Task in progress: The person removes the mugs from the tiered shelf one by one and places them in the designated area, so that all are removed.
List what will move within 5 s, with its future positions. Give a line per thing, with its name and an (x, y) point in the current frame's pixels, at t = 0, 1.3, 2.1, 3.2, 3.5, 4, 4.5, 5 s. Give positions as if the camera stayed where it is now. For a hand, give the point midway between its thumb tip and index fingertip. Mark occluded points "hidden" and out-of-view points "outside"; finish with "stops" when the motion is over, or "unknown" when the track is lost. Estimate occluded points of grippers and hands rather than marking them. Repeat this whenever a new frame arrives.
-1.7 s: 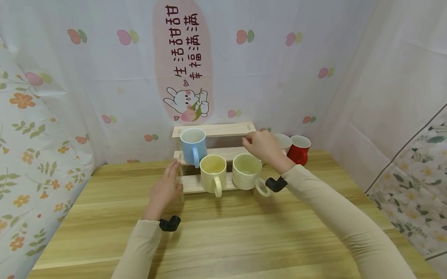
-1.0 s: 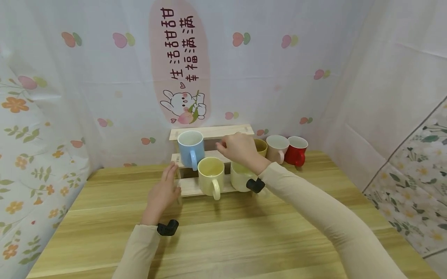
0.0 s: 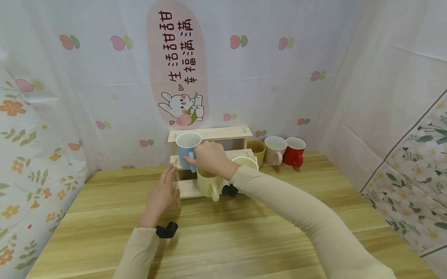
light blue mug: (189, 150) (188, 150) (194, 137) (248, 129) (260, 132) (270, 141) (274, 155) (272, 168)
right hand: (195, 161) (193, 159) (204, 147) (258, 140) (270, 144) (280, 153) (285, 165) (283, 175)

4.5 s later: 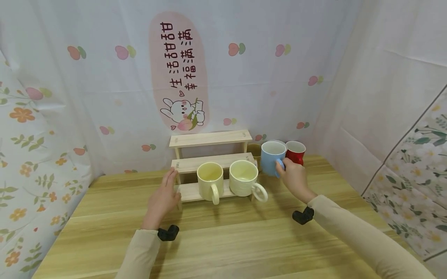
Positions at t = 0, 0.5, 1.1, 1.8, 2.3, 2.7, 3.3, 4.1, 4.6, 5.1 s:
light blue mug: (272, 158) (272, 171) (270, 173) (268, 170) stops
right hand: (284, 168) (283, 178) (281, 181) (277, 181) (276, 182) (278, 180) (271, 185) (262, 193) (262, 193) (271, 194)

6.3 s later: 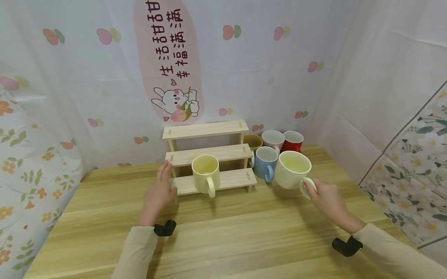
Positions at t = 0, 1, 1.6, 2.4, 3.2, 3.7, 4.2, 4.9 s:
wide cream mug with ring handle: (293, 170) (292, 171) (291, 165) (291, 161) stops
right hand: (312, 187) (309, 186) (304, 180) (302, 176) (300, 173) (302, 172) (295, 168) (267, 173)

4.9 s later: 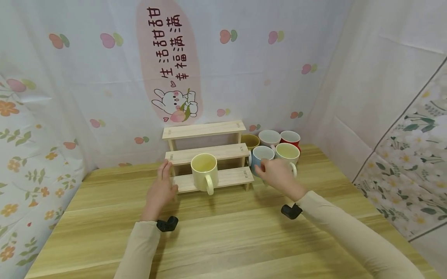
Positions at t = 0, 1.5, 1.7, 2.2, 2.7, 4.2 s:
pale yellow mug: (205, 172) (207, 173) (207, 173) (212, 174) (226, 175) (282, 185)
right hand: (264, 171) (219, 182) (221, 181) (224, 180) (240, 180) (295, 191)

